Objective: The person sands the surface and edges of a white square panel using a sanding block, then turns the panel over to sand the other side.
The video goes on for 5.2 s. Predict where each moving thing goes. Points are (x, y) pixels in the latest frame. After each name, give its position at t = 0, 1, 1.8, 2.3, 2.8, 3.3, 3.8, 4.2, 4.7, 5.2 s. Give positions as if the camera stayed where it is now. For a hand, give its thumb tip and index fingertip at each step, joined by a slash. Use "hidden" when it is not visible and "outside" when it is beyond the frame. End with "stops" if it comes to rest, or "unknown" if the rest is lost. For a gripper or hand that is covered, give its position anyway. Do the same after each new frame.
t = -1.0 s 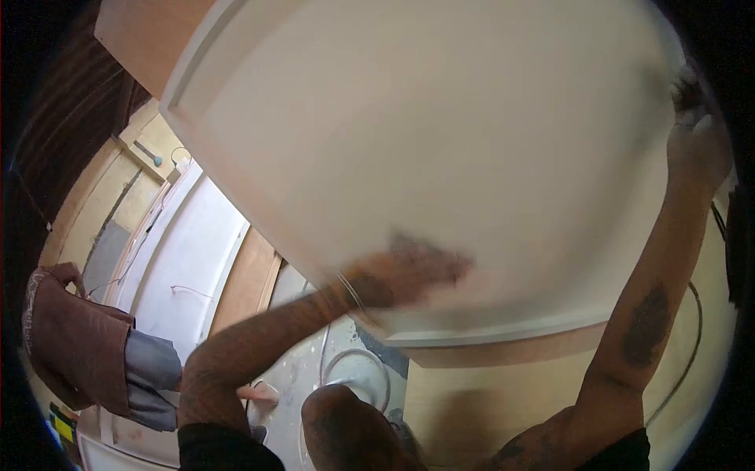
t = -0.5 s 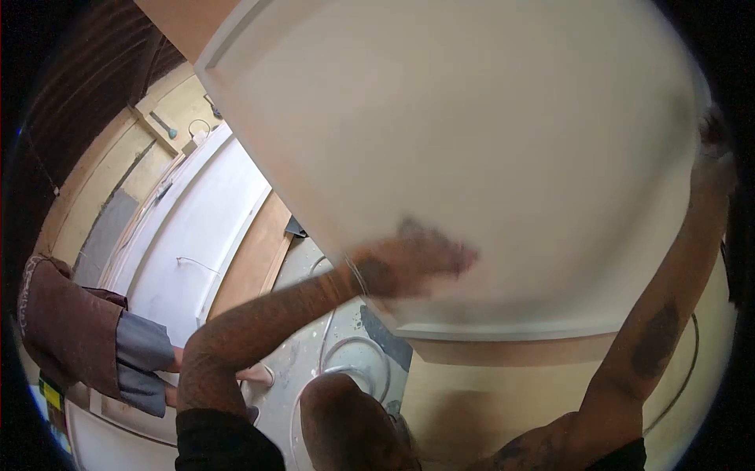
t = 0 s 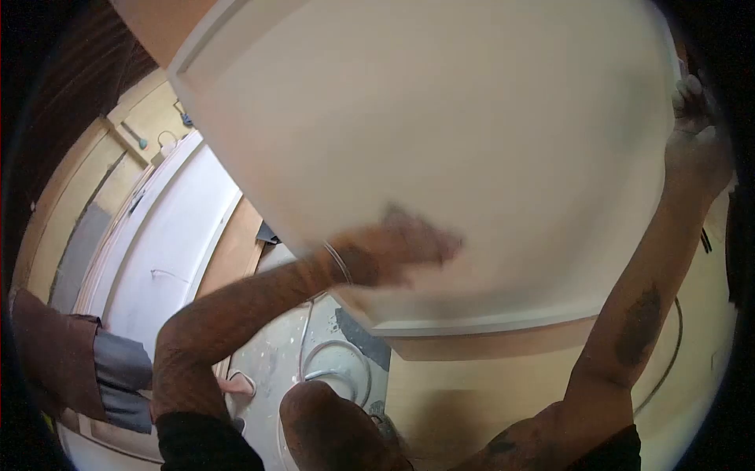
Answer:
dark gray sanding pad: (421, 233) (350, 103) (410, 258) (407, 275) (420, 270) (453, 157) (351, 99) (249, 14) (242, 22) (239, 37)
left hand: (408, 283)/(444, 246) (396, 207)/(411, 138) (401, 305)/(433, 261) (406, 306)/(432, 265) (414, 296)/(433, 259) (461, 219)/(487, 158) (373, 151)/(384, 74) (314, 98)/(300, 17) (305, 93)/(284, 20) (300, 100)/(274, 30)

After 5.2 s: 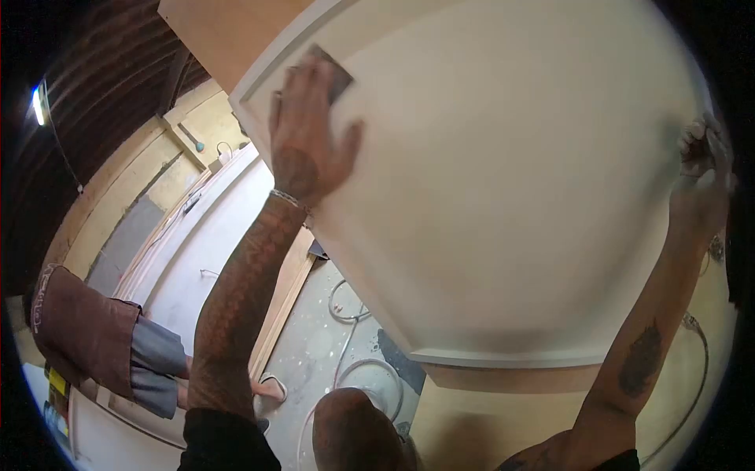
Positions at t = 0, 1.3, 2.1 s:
dark gray sanding pad: (315, 80) (325, 97) (330, 104)
left hand: (370, 143)/(348, 78) (385, 136)/(334, 75) (386, 141)/(333, 83)

